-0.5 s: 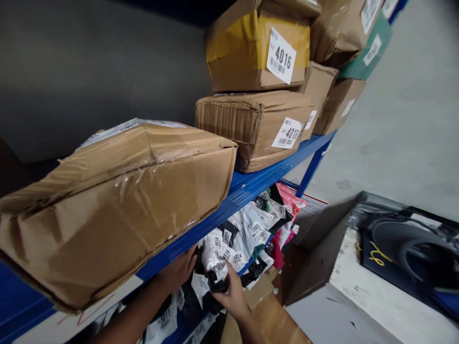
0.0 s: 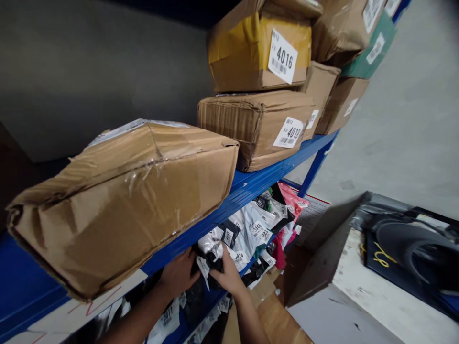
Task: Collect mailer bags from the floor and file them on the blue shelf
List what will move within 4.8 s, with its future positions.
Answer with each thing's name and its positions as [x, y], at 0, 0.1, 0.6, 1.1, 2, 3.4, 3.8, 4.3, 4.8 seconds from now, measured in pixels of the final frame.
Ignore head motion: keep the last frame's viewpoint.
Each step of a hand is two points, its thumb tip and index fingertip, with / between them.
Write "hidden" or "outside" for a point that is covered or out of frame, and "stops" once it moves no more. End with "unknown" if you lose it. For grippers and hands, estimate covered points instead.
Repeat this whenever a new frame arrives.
black mailer bag with large white label 4018: [213, 253] [214, 253] [213, 255] [218, 264] [231, 259] [231, 256] [226, 255] [225, 255] [223, 248]
left hand: [198, 269]/[195, 255] [198, 262]/[195, 254] [210, 242]/[214, 241] [217, 249]/[220, 247] [232, 244]/[233, 244] [224, 254]/[230, 236] [199, 278]/[199, 257] [200, 277]/[201, 271] [211, 288]/[211, 275]
right hand: [214, 273]/[217, 241] [214, 268]/[214, 238] [214, 278]/[212, 248] [213, 286]/[220, 263] [215, 281]/[230, 257] [220, 279]/[220, 275] [217, 279]/[223, 271] [215, 269]/[215, 274] [223, 264]/[232, 248]

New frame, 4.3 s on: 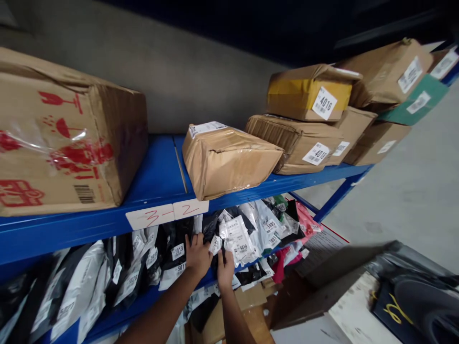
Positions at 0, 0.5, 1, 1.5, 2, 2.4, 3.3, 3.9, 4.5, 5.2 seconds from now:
white mailer bag 5007: [199, 226] [199, 226] [197, 235] [199, 236] [201, 238] [201, 245] [201, 245] [202, 246] [204, 244] [205, 242]
black mailer bag 5013: [178, 244] [178, 244] [178, 244] [178, 244] [178, 244] [181, 243] [191, 241] stops
left hand: [210, 250]/[210, 247] [216, 263]/[217, 254] [207, 255]/[208, 252] [212, 250]/[208, 245] [211, 249]/[210, 251] [194, 269]/[190, 251] [200, 272]/[201, 259] [197, 274]/[203, 257] [198, 271]/[201, 260] [197, 265]/[200, 257]
right hand: [222, 250]/[220, 255] [230, 248]/[239, 240] [217, 259]/[221, 245] [219, 259]/[226, 245] [226, 252]/[228, 248] [221, 262]/[232, 249] [211, 274]/[216, 261] [209, 274]/[209, 258] [210, 277]/[212, 255] [208, 268]/[211, 253]

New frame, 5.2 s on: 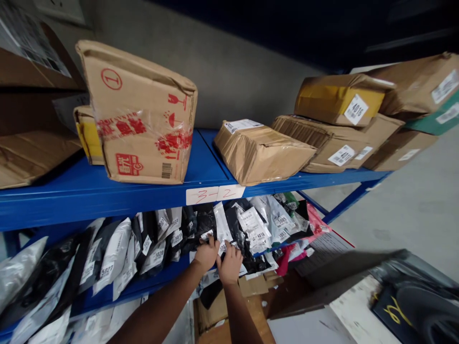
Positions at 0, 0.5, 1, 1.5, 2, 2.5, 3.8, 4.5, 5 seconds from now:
left hand: [212, 248]/[214, 242] [212, 248]/[213, 242] [212, 249]/[213, 242] [214, 255]/[214, 243] [213, 249]/[214, 243] [212, 249]/[213, 243] [220, 252]/[216, 239] [213, 252]/[216, 245] [195, 231]/[197, 222]
right hand: [221, 252]/[225, 239] [223, 256]/[222, 246] [221, 252]/[216, 246] [221, 255]/[219, 260] [225, 256]/[218, 254] [228, 257]/[221, 252] [229, 253]/[224, 247] [216, 269]/[210, 273] [174, 246]/[176, 249]

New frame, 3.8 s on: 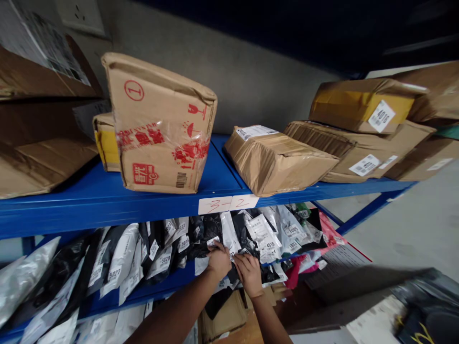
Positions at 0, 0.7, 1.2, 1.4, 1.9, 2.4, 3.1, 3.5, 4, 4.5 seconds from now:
black mailer bag 5013: [212, 234] [211, 235] [208, 238] [208, 237] [215, 236] [217, 237] [222, 237] [214, 240] stops
left hand: [227, 260]/[223, 247] [220, 261]/[223, 253] [202, 237]/[204, 228] [196, 240]/[198, 229] [201, 245]/[203, 232] [202, 267]/[209, 245] [191, 255]/[190, 255] [194, 243]/[193, 246] [195, 249]/[204, 239] [187, 258]/[187, 243]
right hand: [237, 262]/[231, 256] [223, 279]/[216, 283] [180, 251]/[182, 255] [182, 253]/[184, 254] [198, 261]/[200, 267] [212, 253]/[210, 257] [215, 255]/[212, 260] [208, 260]/[204, 263] [198, 266]/[202, 256] [199, 234]/[210, 222]

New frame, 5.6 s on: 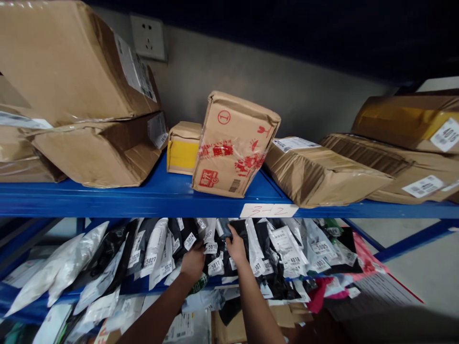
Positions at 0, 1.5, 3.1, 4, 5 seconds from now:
black mailer bag 5018: [206, 242] [202, 237] [202, 237] [206, 237] [203, 233]
left hand: [201, 253]/[206, 251] [200, 247]/[204, 243] [190, 252]/[201, 242] [205, 246]/[207, 238] [202, 240]/[204, 237]
right hand: [229, 238]/[227, 224] [231, 235]/[231, 234] [217, 250]/[211, 255] [227, 235]/[225, 240] [226, 241]/[225, 239]

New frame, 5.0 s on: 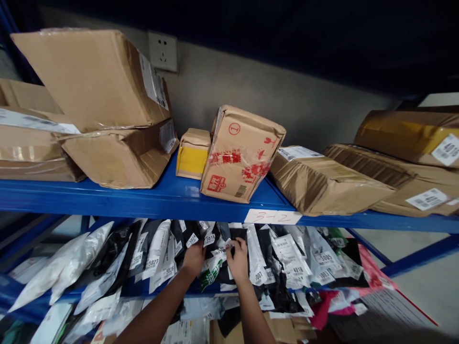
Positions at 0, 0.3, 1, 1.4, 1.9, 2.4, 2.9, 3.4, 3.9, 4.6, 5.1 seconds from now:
black mailer bag 5018: [205, 237] [206, 238] [207, 238] [208, 238] [204, 235] [205, 236] [204, 238] [204, 240] [201, 242] [197, 245] [195, 247]
right hand: [228, 247]/[227, 244] [219, 252]/[219, 255] [221, 258]/[218, 259] [226, 274]/[216, 273] [232, 280]/[228, 286] [221, 262]/[222, 251] [219, 269]/[218, 255] [230, 254]/[225, 253] [215, 255]/[218, 252] [225, 248]/[223, 252] [226, 246]/[227, 253]

